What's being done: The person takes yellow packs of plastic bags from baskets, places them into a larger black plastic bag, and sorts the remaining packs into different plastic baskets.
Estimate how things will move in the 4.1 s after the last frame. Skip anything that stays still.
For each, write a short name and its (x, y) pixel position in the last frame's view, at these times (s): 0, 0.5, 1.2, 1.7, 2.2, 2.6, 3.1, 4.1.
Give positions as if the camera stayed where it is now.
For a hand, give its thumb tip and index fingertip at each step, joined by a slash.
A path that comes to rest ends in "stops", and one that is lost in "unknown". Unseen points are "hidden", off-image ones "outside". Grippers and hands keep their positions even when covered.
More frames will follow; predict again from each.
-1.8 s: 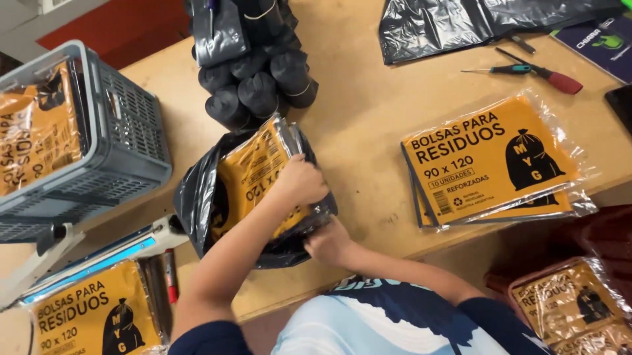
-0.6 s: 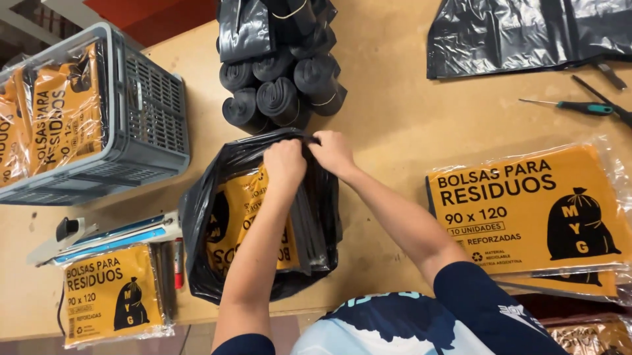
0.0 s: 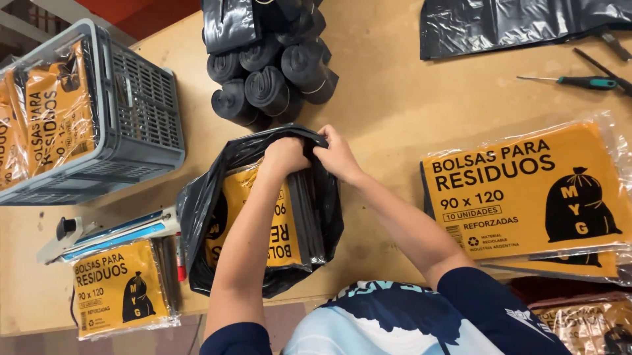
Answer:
large black plastic bag: (261, 212) (264, 216) (260, 220) (232, 228) (233, 210) (223, 222) (234, 215) (219, 246)
bunch of yellow bag packs: (265, 215) (266, 216) (259, 206) (243, 199) (258, 187) (265, 192) (245, 199) (245, 199)
left hand: (306, 158)/(302, 152) (297, 147)/(294, 148) (314, 258)/(310, 211) (286, 210)/(293, 198) (304, 183)/(288, 148) (307, 189)/(295, 157) (184, 233)/(150, 209) (129, 249)/(129, 244)
right hand: (317, 152)/(315, 141) (315, 165)/(322, 145) (333, 222)/(327, 207) (277, 213)/(273, 198) (269, 166)/(260, 140) (254, 188)/(241, 165) (173, 253)/(176, 248) (237, 229)/(242, 221)

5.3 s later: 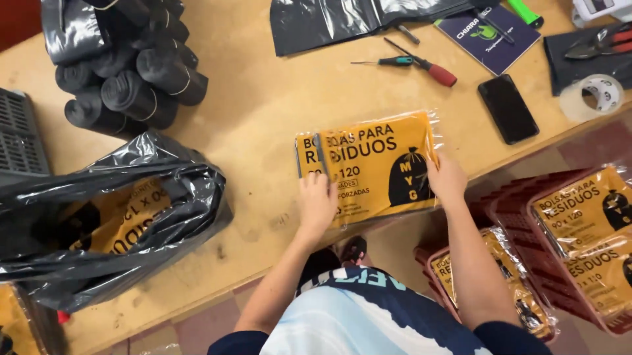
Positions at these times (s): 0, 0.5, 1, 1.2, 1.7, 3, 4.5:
stack of yellow bag packs: (373, 170) (334, 168) (305, 162) (307, 155) stops
bundle of yellow bag packs: (588, 209) (588, 209) (588, 209) (588, 209) (588, 209) (587, 203) outside
left hand: (334, 183)/(329, 189) (292, 172)/(278, 162) (324, 163)/(320, 143) (431, 207)/(435, 208) (561, 292)/(564, 290) (628, 221)/(622, 220) outside
right hand: (426, 161)/(432, 162) (389, 170)/(386, 173) (429, 220)/(434, 214) (462, 265)/(467, 263) (546, 295)/(539, 297) (628, 234)/outside outside

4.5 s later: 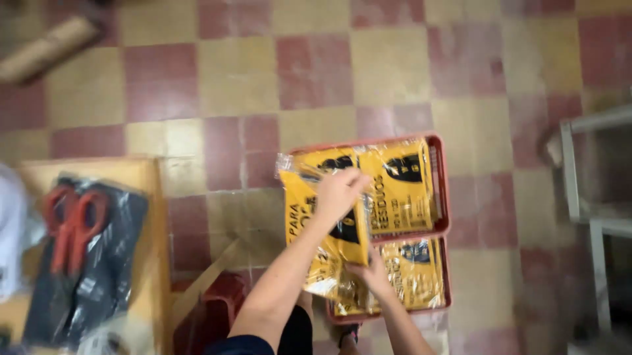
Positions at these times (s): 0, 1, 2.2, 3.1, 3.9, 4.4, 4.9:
bundle of yellow bag packs: (326, 235) outside outside outside outside outside outside
left hand: (368, 176)/(364, 188) outside outside outside outside outside outside
right hand: (346, 267)/(349, 248) outside outside outside outside outside outside

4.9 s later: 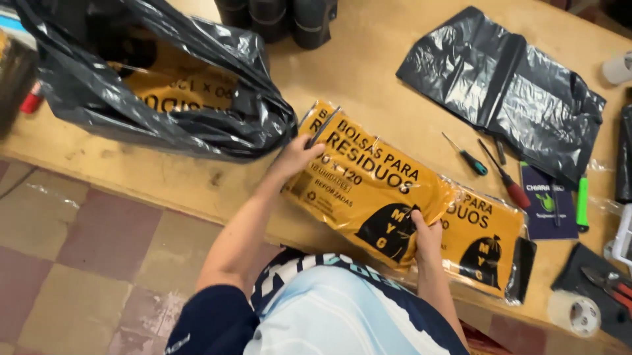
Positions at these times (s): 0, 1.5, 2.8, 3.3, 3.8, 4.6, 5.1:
stack of yellow bag packs: (321, 123) (321, 123) (321, 123) (321, 123) (335, 148) (358, 187) (355, 182)
bundle of yellow bag packs: (474, 239) (476, 231) (458, 227) stops
yellow pack of bags: (367, 187) (328, 178) (309, 149) (309, 149) hidden hidden hidden
yellow pack of bags: (474, 239) (468, 232) (518, 247) (417, 224) (352, 176) (363, 187) (358, 182)
left hand: (329, 152)/(321, 147) (300, 160)/(285, 130) (524, 271)/(520, 264) (335, 183)/(340, 184) (299, 146)/(284, 138) (312, 152)/(292, 137) (317, 154)/(295, 145)
right hand: (413, 211)/(423, 204) (416, 224)/(432, 211) (497, 248)/(517, 244) (479, 229)/(483, 250) (403, 209)/(408, 205) (389, 206)/(408, 200) (383, 207)/(398, 204)

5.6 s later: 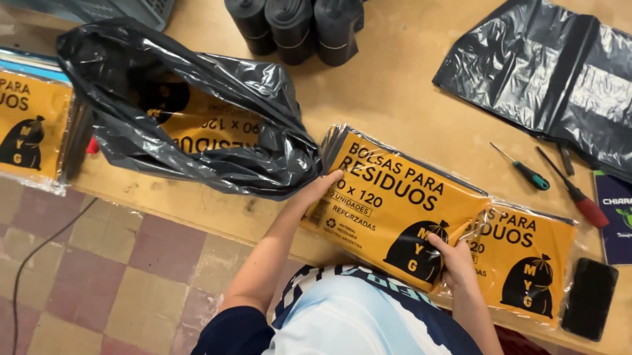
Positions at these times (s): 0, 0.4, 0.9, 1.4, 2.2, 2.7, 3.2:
large black plastic bag: (197, 116) (197, 116) (197, 116) (197, 116) (197, 116) (197, 116) (180, 152)
stack of yellow bag packs: (395, 207) (400, 215) (355, 229) (325, 249) (307, 107) (299, 117) (295, 96)
yellow pack of bags: (397, 207) (401, 220) (354, 243) (328, 277) (269, 154) (247, 129) (248, 95)
left hand: (355, 183)/(329, 176) (347, 196)/(323, 175) (301, 249)/(268, 241) (283, 307)/(284, 301) (111, 178)/(133, 154) (144, 94)/(185, 122) (111, 212)/(101, 207)
right hand: (423, 234)/(436, 231) (431, 235)/(443, 228) (389, 238)/(401, 218) (364, 251)/(366, 240) (354, 181)/(344, 159) (304, 149)/(303, 152) (296, 109)/(294, 108)

